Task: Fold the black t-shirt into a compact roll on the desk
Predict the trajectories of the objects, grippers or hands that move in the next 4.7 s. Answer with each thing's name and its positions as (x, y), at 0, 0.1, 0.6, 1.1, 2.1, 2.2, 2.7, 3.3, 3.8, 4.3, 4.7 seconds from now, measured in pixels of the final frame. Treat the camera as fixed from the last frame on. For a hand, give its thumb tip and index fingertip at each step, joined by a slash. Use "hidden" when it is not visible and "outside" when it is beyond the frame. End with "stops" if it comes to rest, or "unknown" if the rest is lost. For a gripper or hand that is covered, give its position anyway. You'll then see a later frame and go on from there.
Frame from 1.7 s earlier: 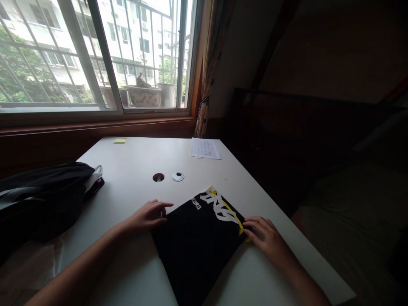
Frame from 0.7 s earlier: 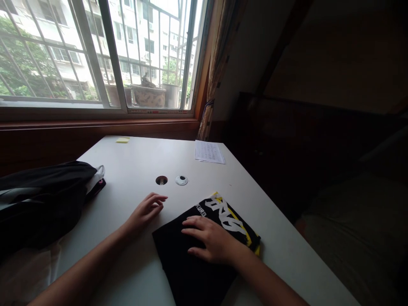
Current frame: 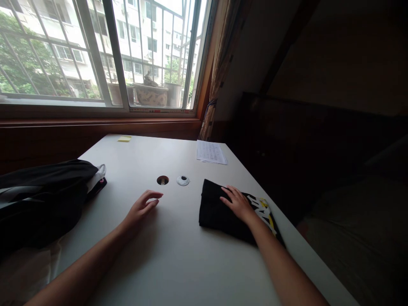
black t-shirt with white and yellow print: (235, 212) (239, 211) (249, 213) (253, 212) (251, 220) (248, 224) (235, 230) (235, 231) (236, 239) (186, 256) (184, 256)
left hand: (158, 200)/(162, 197) (158, 200)/(163, 198) (159, 202)/(165, 201) (161, 203)/(167, 204) (163, 205)/(167, 206) (162, 205)/(168, 206) (165, 210)/(171, 208) (190, 281)/(203, 264) (190, 250)/(192, 250) (163, 204)/(166, 200) (173, 220)/(183, 215)
right hand: (222, 199)/(223, 189) (231, 196)/(233, 188) (229, 205)/(226, 194) (224, 202)/(220, 191) (275, 238)/(274, 234) (268, 250)/(269, 250) (215, 246)/(208, 246) (209, 205)/(213, 200) (228, 210)/(229, 207) (213, 247)/(218, 253) (216, 214)/(215, 215)

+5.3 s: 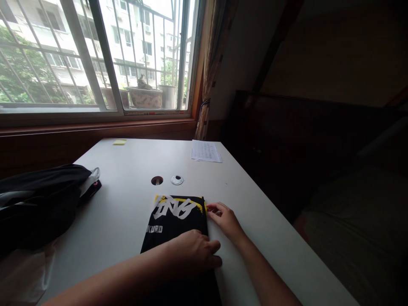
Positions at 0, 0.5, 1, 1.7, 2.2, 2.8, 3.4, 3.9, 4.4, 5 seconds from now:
black t-shirt with white and yellow print: (177, 250) (176, 251) (176, 252) (176, 252) (176, 253) (176, 252) (178, 246) (178, 245) (208, 233) (208, 234)
left hand: (210, 264)/(214, 264) (191, 250)/(199, 254) (202, 252)/(213, 253) (183, 249)/(196, 251) (186, 251)/(198, 256) (190, 252)/(205, 259) (208, 296)/(228, 293) (203, 275)/(221, 269) (172, 213)/(180, 201) (176, 226)/(188, 221)
right hand: (211, 212)/(207, 208) (212, 212)/(207, 205) (212, 212)/(206, 207) (212, 211)/(206, 209) (212, 211)/(203, 206) (212, 210)/(204, 206) (212, 207)/(208, 203) (208, 214)/(207, 201) (228, 203)/(233, 194) (243, 258)/(235, 222)

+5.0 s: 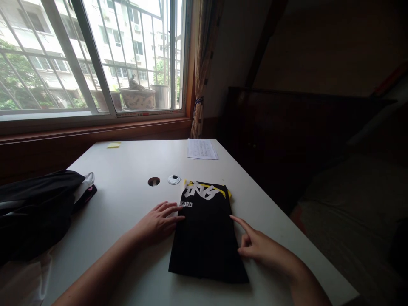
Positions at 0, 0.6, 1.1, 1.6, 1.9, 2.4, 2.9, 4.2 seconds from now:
black t-shirt with white and yellow print: (206, 231) (205, 232) (205, 231) (205, 232) (205, 229) (244, 221) (252, 218) (264, 213)
left hand: (174, 226)/(185, 219) (174, 227)/(185, 219) (175, 227)/(185, 220) (173, 224)/(183, 217) (169, 216)/(179, 208) (169, 218)/(178, 214) stops
right hand: (241, 252)/(232, 217) (233, 244)/(230, 223) (240, 263)/(236, 235) (218, 234)/(217, 217) (191, 237)/(194, 217) (244, 226)/(236, 210) (221, 215)/(218, 201) (233, 219)/(228, 204)

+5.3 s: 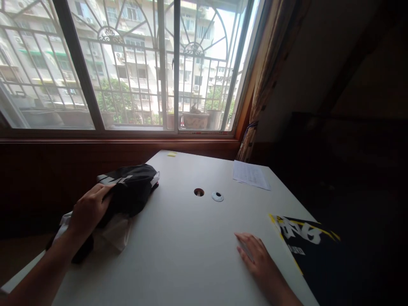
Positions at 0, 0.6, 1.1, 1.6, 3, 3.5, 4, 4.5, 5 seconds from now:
black t-shirt with grey Nike lettering: (121, 192) (221, 247) (231, 248) (221, 248) (203, 237) (206, 245) (204, 251) (203, 253) (214, 254)
left hand: (114, 192)/(118, 187) outside/(254, 299) (196, 251)/(204, 233) (201, 265)/(210, 239) unknown
right hand: (241, 248)/(235, 236) (242, 256)/(236, 234) (252, 248)/(246, 236) unknown

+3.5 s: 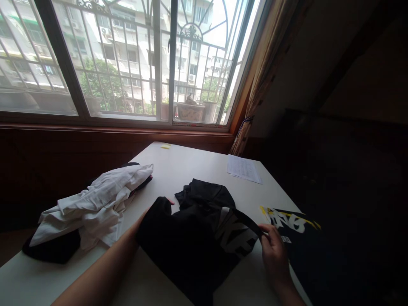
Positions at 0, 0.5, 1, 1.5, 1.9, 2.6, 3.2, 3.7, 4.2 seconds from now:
black t-shirt with grey Nike lettering: (201, 238) (200, 245) (198, 246) (210, 248) (204, 248) (209, 247) (202, 247) (195, 247) (191, 254)
right hand: (262, 234)/(257, 228) (241, 228)/(238, 221) (218, 211)/(216, 209) (286, 231)/(286, 233) (221, 232)/(217, 214) (303, 226)/(302, 223) (248, 234)/(244, 235) (218, 248)/(210, 248) (195, 222)/(190, 207)

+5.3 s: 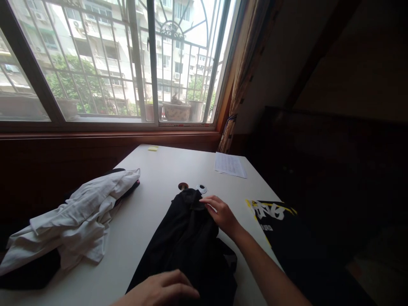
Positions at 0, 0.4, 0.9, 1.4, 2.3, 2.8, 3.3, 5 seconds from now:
black t-shirt with grey Nike lettering: (187, 252) (191, 254) (192, 247) (194, 248) (207, 269) (210, 255) (214, 238) (199, 220)
left hand: outside/(204, 299) outside/(180, 264) (145, 220)/(157, 212) (151, 235)/(161, 220) (142, 255)/(149, 248) unknown
right hand: (209, 205)/(199, 202) (205, 211)/(197, 209) (254, 229)/(246, 225) (281, 231)/(273, 226) (299, 263)/(296, 267) unknown

